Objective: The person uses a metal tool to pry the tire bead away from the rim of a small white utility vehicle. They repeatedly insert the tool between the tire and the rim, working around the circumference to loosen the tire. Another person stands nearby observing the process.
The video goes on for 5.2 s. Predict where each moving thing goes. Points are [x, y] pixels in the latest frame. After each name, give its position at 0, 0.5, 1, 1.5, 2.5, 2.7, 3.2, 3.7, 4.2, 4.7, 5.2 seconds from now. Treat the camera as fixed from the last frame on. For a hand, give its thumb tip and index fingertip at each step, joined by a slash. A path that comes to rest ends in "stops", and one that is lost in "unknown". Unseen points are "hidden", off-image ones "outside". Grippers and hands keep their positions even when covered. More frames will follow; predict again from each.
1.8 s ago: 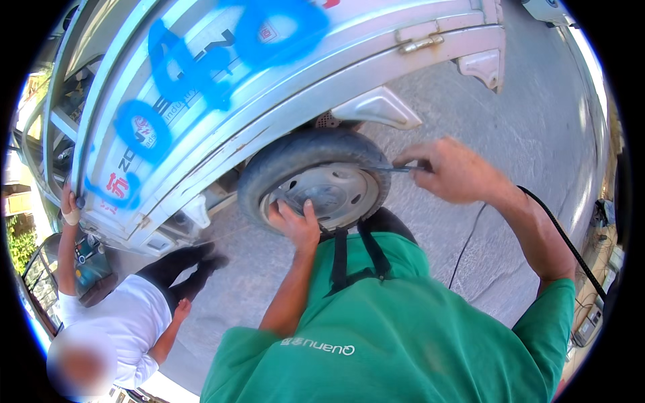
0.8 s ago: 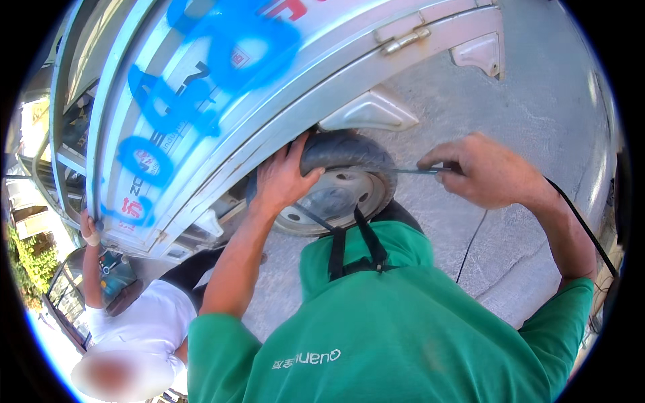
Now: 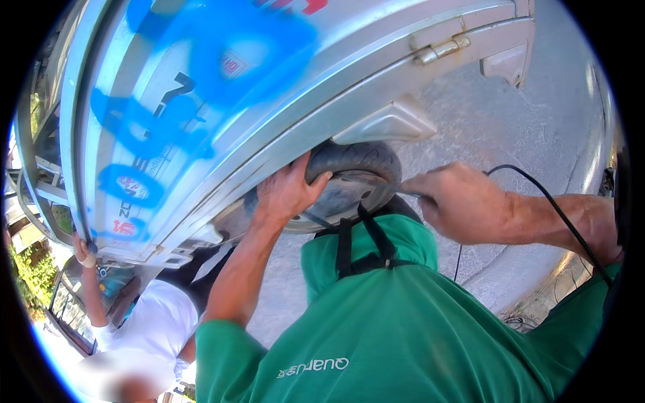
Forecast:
silver metal tire lever: [391, 187] [395, 205] [392, 207] [378, 211] [374, 214] [370, 244] [355, 237] [394, 243] [404, 205] [369, 174] [368, 201]
wheel with black tire: [328, 186] [325, 196] [321, 192] [316, 201] [310, 207] [306, 215] [311, 209] [318, 227] [328, 212] [314, 197] [302, 204]
left hand: [323, 179]/[308, 136] [319, 184]/[306, 137] [322, 181]/[309, 138] [310, 151]/[289, 128] [320, 149]/[289, 122] [320, 156]/[290, 126] [310, 158]/[285, 141] [312, 206]/[288, 167] [319, 193]/[296, 156] [313, 184]/[292, 142] [309, 183]/[288, 143]
right hand: [428, 203]/[414, 190] [426, 220]/[408, 204] [423, 228]/[408, 207] [412, 228]/[397, 213] [405, 239]/[390, 208] [384, 264]/[374, 229] [373, 273]/[373, 245] [424, 263]/[413, 236] [447, 215]/[419, 192] [424, 169]/[400, 161] [400, 212]/[384, 192]

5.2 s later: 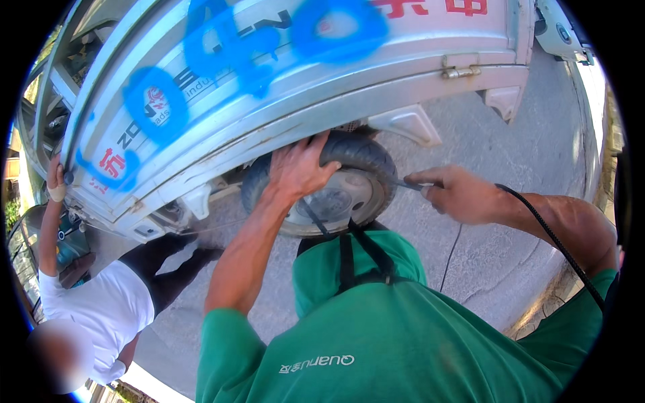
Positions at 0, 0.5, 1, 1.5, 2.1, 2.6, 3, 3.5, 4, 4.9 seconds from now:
silver metal tire lever: [399, 182] [392, 222] [400, 184] [397, 234] [350, 233] [407, 258] [438, 231] [436, 178] [415, 196] [406, 206]
wheel with black tire: [321, 184] [318, 197] [323, 183] [328, 198] [334, 215] [339, 229] [353, 220] [351, 198] [339, 184] [329, 193]
left hand: [334, 165]/[325, 122] [343, 172]/[336, 129] [350, 160]/[335, 118] [368, 166]/[339, 126] [352, 176]/[319, 142] [337, 195]/[321, 154] [350, 185]/[329, 144] [353, 171]/[336, 130] [346, 166]/[332, 123] [354, 165]/[342, 122]
right hand: [430, 192]/[412, 178] [411, 242]/[400, 214] [430, 198]/[413, 185] [411, 257]/[402, 229] [358, 270]/[357, 250] [424, 280]/[422, 260] [464, 248]/[454, 232] [464, 182]/[450, 168] [444, 210]/[431, 196] [426, 228]/[411, 207]

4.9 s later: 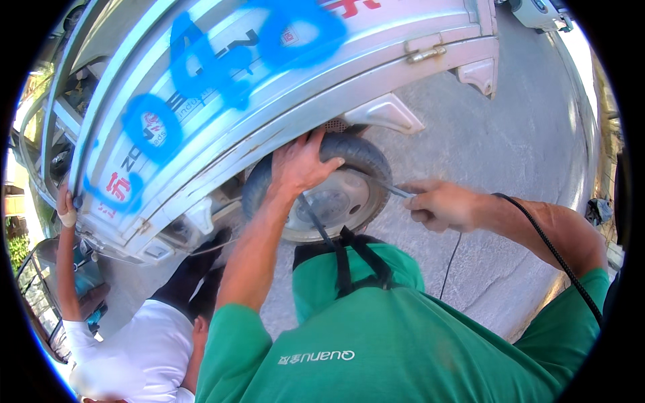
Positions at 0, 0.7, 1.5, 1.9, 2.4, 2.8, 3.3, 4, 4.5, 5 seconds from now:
silver metal tire lever: [389, 187] [383, 197] [374, 240] [354, 206] [386, 202] [425, 205] [436, 191] [414, 170] [397, 150] [417, 176]
wheel with black tire: [319, 187] [318, 187] [337, 211] [334, 203] [341, 208] [358, 209] [366, 199] [352, 199] [344, 181] [349, 180]
left hand: [338, 159]/[323, 122] [342, 161]/[328, 126] [344, 146]/[324, 127] [330, 143]/[307, 138] [330, 147]/[306, 138] [376, 174]/[365, 140] [372, 170]/[361, 134] [348, 173]/[335, 136] [342, 163]/[329, 128] [349, 164]/[336, 127]
right hand: [409, 204]/[397, 189] [400, 219]/[393, 199] [381, 259]/[380, 230] [363, 237]/[366, 214] [417, 212]/[411, 203] [451, 228]/[443, 212] [466, 212]/[450, 192] [459, 171]/[434, 158] [440, 140]/[421, 139] [446, 185]/[428, 174]

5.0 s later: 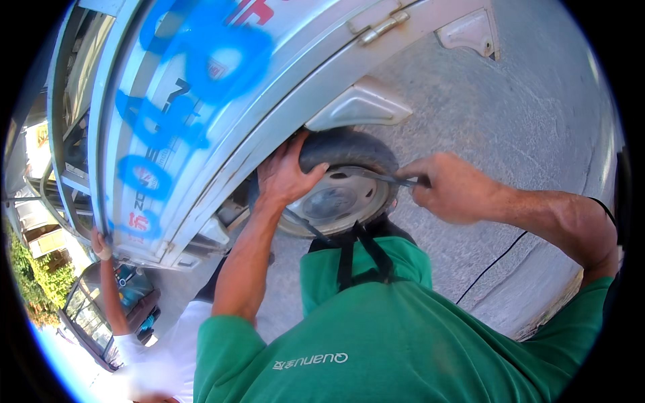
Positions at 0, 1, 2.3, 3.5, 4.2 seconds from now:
silver metal tire lever: [383, 178] [348, 156] [337, 150] [338, 194] [345, 204]
wheel with black tire: [326, 183] [309, 180] [309, 178] [302, 189] [301, 198]
left hand: [322, 167]/[303, 130] [297, 174]/[274, 138] [300, 171]/[279, 135] [304, 170]/[284, 131] [305, 149]/[296, 127]
right hand: [419, 186]/[401, 171] [385, 150]/[368, 144] [377, 144]/[366, 138] [372, 214]/[359, 193] [371, 235]/[360, 196]

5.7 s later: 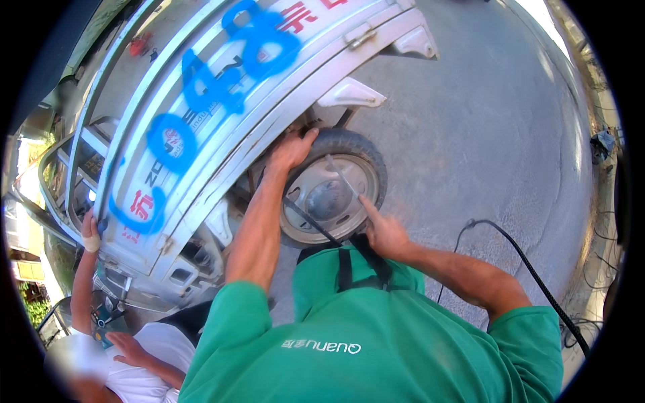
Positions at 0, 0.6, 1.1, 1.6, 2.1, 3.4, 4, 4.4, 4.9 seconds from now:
silver metal tire lever: [348, 183] [387, 177] [390, 160] [498, 106] [574, 75] [566, 166] [450, 156] [407, 121] [379, 104]
wheel with black tire: [324, 188] [336, 185] [339, 181] [381, 182] [452, 189] [452, 189] [358, 167] [351, 156] [353, 141]
left hand: [323, 137]/[304, 133] [330, 140]/[312, 128] [330, 148]/[311, 123] [363, 149]/[356, 128] unknown
right hand: [369, 231]/[366, 199] [411, 194]/[401, 178] [423, 172]/[414, 161] [528, 138]/[518, 130] [593, 103]/[584, 94] [573, 215]/[563, 206] [484, 181]/[469, 161] [437, 133]/[423, 128] [409, 93]/[395, 100]

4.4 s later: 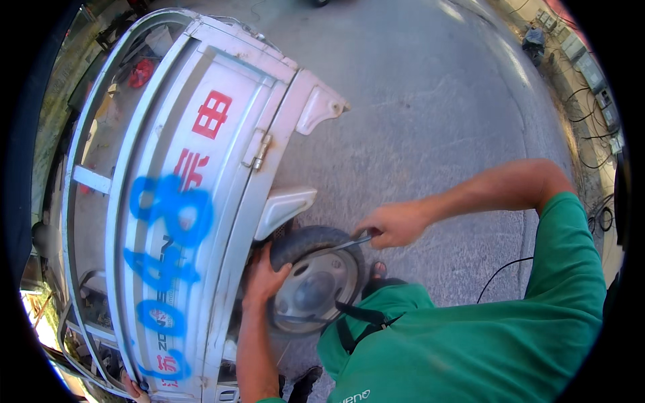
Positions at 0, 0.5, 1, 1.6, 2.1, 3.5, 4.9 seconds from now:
silver metal tire lever: [340, 246] [307, 228] [303, 221] [305, 227] [310, 260] [348, 280] [309, 233]
wheel with black tire: [309, 282] [304, 268] [298, 263] [298, 263] [296, 280] [311, 292] [289, 266]
left hand: [289, 265]/[268, 239] [286, 259]/[268, 236] [281, 260]/[265, 237] [280, 258]/[263, 237] [273, 250]/[262, 240] [288, 262]/[267, 249] [272, 262]/[249, 246]
right hand: [374, 246]/[360, 237] [330, 199]/[321, 206] [323, 203]/[315, 209] [327, 222]/[322, 227] [332, 268]/[319, 259] [373, 288]/[347, 272] [334, 235]/[336, 230]

